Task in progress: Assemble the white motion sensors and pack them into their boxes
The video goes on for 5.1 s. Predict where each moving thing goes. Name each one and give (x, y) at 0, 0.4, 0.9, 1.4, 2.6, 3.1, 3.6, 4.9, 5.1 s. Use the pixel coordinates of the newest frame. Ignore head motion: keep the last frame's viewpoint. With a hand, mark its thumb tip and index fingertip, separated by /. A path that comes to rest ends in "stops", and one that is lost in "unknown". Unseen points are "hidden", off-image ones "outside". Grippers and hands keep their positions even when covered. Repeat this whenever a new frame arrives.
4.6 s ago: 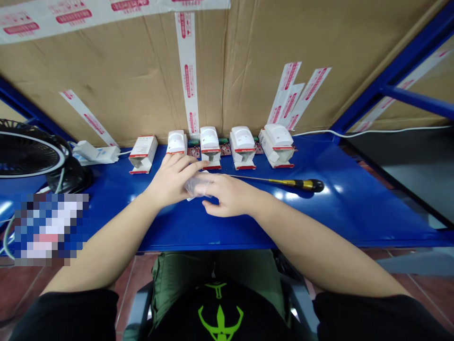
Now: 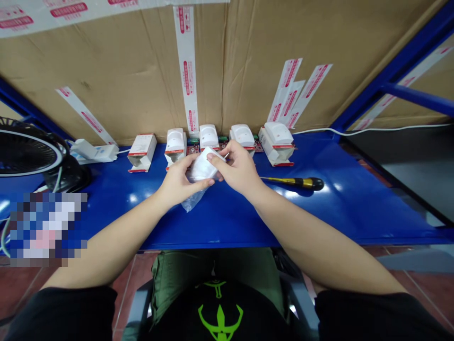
clear plastic bag: (194, 188) (192, 199) (193, 195) (205, 181) (214, 164) (215, 163) (198, 178) (208, 182) (214, 194)
white motion sensor: (205, 166) (198, 182) (196, 187) (204, 182) (212, 169) (212, 168) (195, 177) (208, 182) (215, 195)
red and white cardboard box: (142, 151) (142, 151) (142, 151) (142, 151) (143, 151) (135, 140) (174, 132) (163, 134) (159, 133)
left hand: (214, 183)/(206, 159) (213, 180)/(206, 165) (201, 160)/(198, 169) (199, 172)/(198, 166) (143, 158)/(131, 151) (126, 140)/(117, 144) (182, 152)/(177, 144) (176, 149)/(182, 143) (175, 154)/(179, 141)
right hand: (202, 156)/(219, 159) (200, 169)/(209, 170) (204, 178)/(209, 176) (207, 162)/(212, 163) (206, 156)/(211, 152) (209, 151)/(213, 151) (203, 156)/(199, 158) (213, 163)/(197, 161) (216, 170)/(190, 164)

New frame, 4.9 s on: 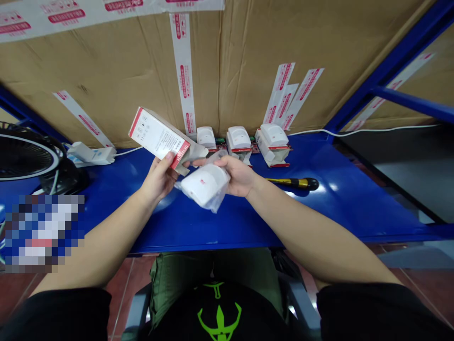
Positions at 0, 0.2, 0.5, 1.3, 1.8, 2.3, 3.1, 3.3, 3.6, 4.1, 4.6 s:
clear plastic bag: (206, 184) (212, 196) (224, 200) (214, 157) (194, 156) hidden hidden hidden hidden hidden hidden
white motion sensor: (205, 184) (213, 196) (224, 201) (210, 157) hidden hidden hidden hidden hidden hidden hidden
red and white cardboard box: (160, 137) (156, 136) (157, 140) (173, 146) (173, 146) (181, 150) (184, 151) (182, 151) (172, 148) (184, 151) (194, 161)
left hand: (173, 152)/(179, 146) (172, 156)/(176, 143) (178, 163)/(177, 140) (192, 158)/(191, 154) (186, 153)/(187, 153) (191, 161)/(192, 156) (196, 173)/(194, 156) (194, 173)/(193, 157) (185, 166)/(184, 151) (192, 168)/(188, 147) (195, 178)/(199, 166)
right hand: (210, 165)/(195, 163) (213, 171)/(188, 166) (217, 172)/(194, 160) (214, 146)/(224, 149) (196, 172)/(191, 162) (202, 165)/(209, 148) (202, 166)/(217, 166) (200, 168)/(212, 166) (200, 176)/(201, 164) (197, 172)/(211, 160) (195, 188)/(200, 171)

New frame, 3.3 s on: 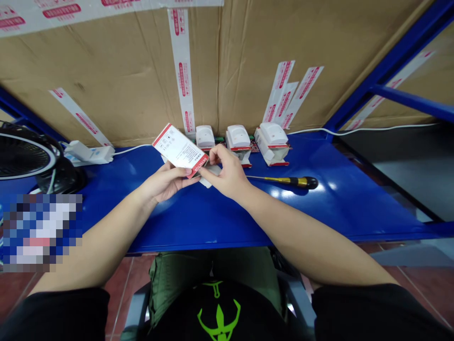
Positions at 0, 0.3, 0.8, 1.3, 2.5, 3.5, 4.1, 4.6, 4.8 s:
red and white cardboard box: (180, 150) (171, 147) (183, 149) (193, 160) (138, 148) (139, 149) (140, 147) (138, 150) (138, 150)
left hand: (193, 172)/(192, 156) (183, 165)/(183, 150) (191, 167)/(187, 146) (194, 177)/(198, 165) (146, 160)/(134, 149) (147, 163)/(137, 154) (150, 159)/(143, 145) (168, 161)/(162, 142) (167, 163)/(162, 141)
right hand: (199, 167)/(211, 165) (199, 175)/(200, 163) (195, 171)/(210, 159) (193, 187)/(199, 170) (203, 184)/(201, 184) (203, 188)/(202, 191) (206, 178)/(204, 175) (166, 149)/(163, 139) (165, 149)/(161, 141)

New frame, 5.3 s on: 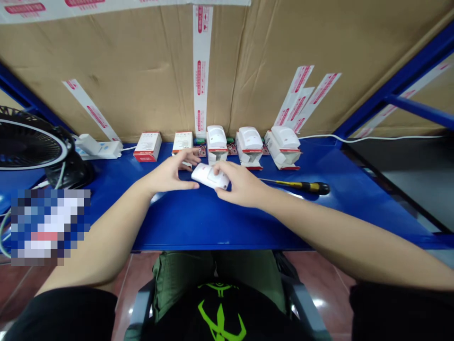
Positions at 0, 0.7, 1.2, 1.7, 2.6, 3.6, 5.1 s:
white sensor front cover: (210, 175) (218, 189) (239, 167) (235, 173) (245, 166) (259, 195) (267, 199)
white sensor back plate: (209, 182) (218, 195) (213, 180) (210, 176) (207, 163) (226, 190) (226, 190)
red circuit board with green battery: (201, 150) (201, 150) (201, 150) (201, 150) (201, 150) (201, 150) (195, 105)
left hand: (196, 185)/(200, 152) (211, 202)/(215, 175) (202, 192)/(209, 172) (198, 185)/(210, 167) (204, 174)/(199, 169) (200, 170)/(200, 168) (193, 97)/(193, 83)
right hand: (217, 188)/(214, 178) (215, 199)/(210, 183) (233, 174)/(229, 164) (229, 178)/(223, 170) (241, 174)/(234, 166) (255, 204)/(253, 188) (246, 179)/(245, 172)

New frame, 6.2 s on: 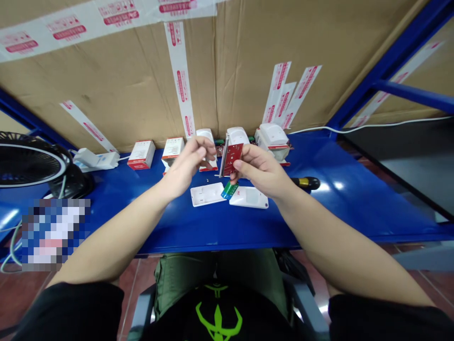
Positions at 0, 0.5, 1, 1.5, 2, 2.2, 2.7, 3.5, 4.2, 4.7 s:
white sensor back plate: (207, 194) (207, 194) (207, 194) (207, 194) (210, 197) (210, 200) (211, 200) (211, 201) (210, 204) (209, 205)
red circuit board with green battery: (231, 161) (241, 167) (217, 189) (210, 189) (206, 191) (207, 193) (207, 193) (210, 194) (207, 196) (206, 196)
left hand: (214, 157)/(215, 154) (214, 213)/(218, 184) (209, 204)/(205, 181) (208, 201)/(206, 180) (200, 200)/(200, 186) (202, 203)/(201, 188) (204, 202)/(202, 189) (206, 205)/(206, 189) (207, 209)/(204, 189) (206, 208)/(204, 191)
right hand: (231, 163)/(232, 164) (230, 171)/(235, 164) (219, 182)/(218, 182) (216, 195)/(210, 180) (222, 204)/(210, 180) (221, 203)/(210, 182) (219, 204)/(211, 185) (216, 205)/(208, 195) (212, 195)/(211, 197) (211, 196)/(209, 199)

